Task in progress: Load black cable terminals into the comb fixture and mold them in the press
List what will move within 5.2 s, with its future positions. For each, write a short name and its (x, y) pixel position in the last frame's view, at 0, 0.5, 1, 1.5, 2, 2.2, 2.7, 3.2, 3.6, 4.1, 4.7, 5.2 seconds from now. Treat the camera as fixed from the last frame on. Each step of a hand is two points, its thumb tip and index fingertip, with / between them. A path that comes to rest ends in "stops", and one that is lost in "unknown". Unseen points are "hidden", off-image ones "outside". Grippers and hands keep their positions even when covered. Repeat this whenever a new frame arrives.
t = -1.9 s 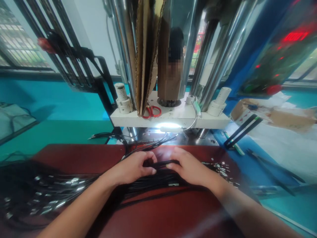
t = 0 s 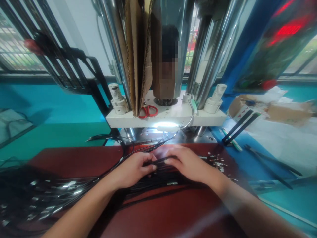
bunch of black cables with metal terminals: (160, 163) (159, 163) (161, 157) (178, 177) (181, 184) (176, 182) (178, 182) (179, 180) (180, 179) (176, 182) (181, 178) (181, 179)
left hand: (156, 167)/(155, 170) (156, 167)/(156, 169) (156, 164)/(154, 165) (180, 200)/(176, 203) (185, 184)/(186, 185) (182, 185)/(183, 184) (180, 184)/(181, 180) (180, 181)/(178, 182) (180, 179)/(179, 180) (176, 175)/(174, 176) (189, 186)/(181, 181) (189, 186)/(180, 180)
right hand: (167, 161)/(167, 161) (166, 160)/(169, 162) (182, 158)/(173, 151) (199, 152)/(193, 155) (201, 146)/(198, 131) (199, 133)/(191, 133) (182, 156)/(180, 159) (188, 162)/(183, 159) (188, 161)/(186, 159) (192, 162)/(192, 164) (196, 153)/(193, 151) (194, 160)/(192, 154)

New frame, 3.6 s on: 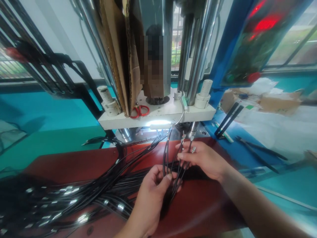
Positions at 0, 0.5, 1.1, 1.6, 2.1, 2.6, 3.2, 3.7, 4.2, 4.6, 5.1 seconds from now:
bunch of black cables with metal terminals: (173, 173) (170, 176) (173, 172) (173, 173) (172, 171) (178, 175) (181, 176) (183, 176) (180, 180) stops
left hand: (173, 173)/(172, 174) (169, 169)/(167, 170) (181, 178)/(173, 174) (181, 179)/(173, 174) (180, 177)/(174, 171) (174, 170)/(177, 175) (185, 151)/(186, 156) (188, 181)/(186, 181) (186, 198)/(184, 200) (178, 195)/(179, 205) (188, 183)/(188, 185)
right hand: (179, 156)/(179, 154) (183, 156)/(184, 158) (186, 147)/(183, 146) (184, 154)/(182, 148) (180, 173)/(176, 168) (182, 144)/(181, 147) (184, 143)/(180, 147) (186, 140)/(182, 145) (182, 144)/(179, 149) (180, 146)/(178, 153) (179, 148)/(177, 140)

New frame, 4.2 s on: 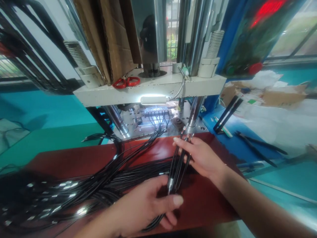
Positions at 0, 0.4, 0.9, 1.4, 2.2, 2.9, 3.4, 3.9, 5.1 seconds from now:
bunch of black cables with metal terminals: (176, 175) (175, 177) (177, 177) (177, 182) (171, 190) (169, 189) (174, 191) (173, 191) (167, 191)
metal comb fixture bar: (141, 137) (141, 137) (141, 137) (141, 137) (144, 137) (180, 170) (181, 169) (179, 169) (181, 167)
left hand: (181, 192)/(180, 195) (173, 189)/(175, 199) (184, 178)/(184, 179) (184, 174)/(184, 172) (177, 179)/(174, 177) (179, 185)/(178, 185) (188, 192)/(187, 196) (188, 196)/(187, 197) (179, 181)/(176, 186)
right hand: (178, 139)/(176, 145) (176, 141)/(175, 149) (175, 143)/(174, 136) (173, 150)/(169, 141) (155, 137)/(158, 135) (190, 169)/(181, 164) (190, 171)/(179, 166) (188, 173)/(178, 167) (190, 171)/(182, 164)

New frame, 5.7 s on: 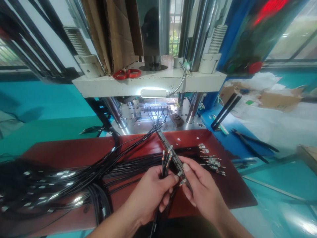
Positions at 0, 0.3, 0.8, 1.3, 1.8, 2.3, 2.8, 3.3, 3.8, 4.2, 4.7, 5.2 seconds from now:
bunch of black cables with metal terminals: (163, 182) (163, 182) (159, 185) (158, 185) (160, 187) (161, 188) (162, 188) (162, 188) (156, 187) stops
left hand: (179, 174)/(175, 181) (180, 175)/(175, 180) (167, 161)/(167, 167) (165, 162)/(168, 164) (172, 166)/(171, 174) (175, 173)/(174, 177) (175, 173)/(174, 178) (176, 173)/(175, 177) (162, 164)/(162, 164) (162, 167)/(161, 166) (170, 163)/(167, 167) (175, 167)/(169, 168)

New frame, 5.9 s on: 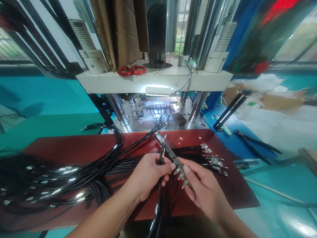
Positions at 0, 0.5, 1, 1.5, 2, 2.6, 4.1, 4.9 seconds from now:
bunch of black cables with metal terminals: (161, 187) (152, 187) (153, 186) (153, 188) (150, 187) (154, 185) (157, 187) (157, 185)
left hand: (178, 164)/(173, 166) (164, 155)/(163, 160) (171, 161)/(167, 163) (171, 158)/(166, 163) (155, 148)/(156, 152) (163, 151)/(162, 158) (155, 145)/(156, 151) (160, 145)/(161, 154)

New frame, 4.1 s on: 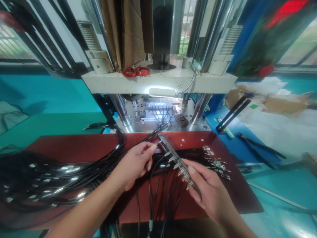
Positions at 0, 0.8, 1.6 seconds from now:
left hand: (158, 146)/(158, 152) (163, 146)/(163, 155) (167, 149)/(164, 163)

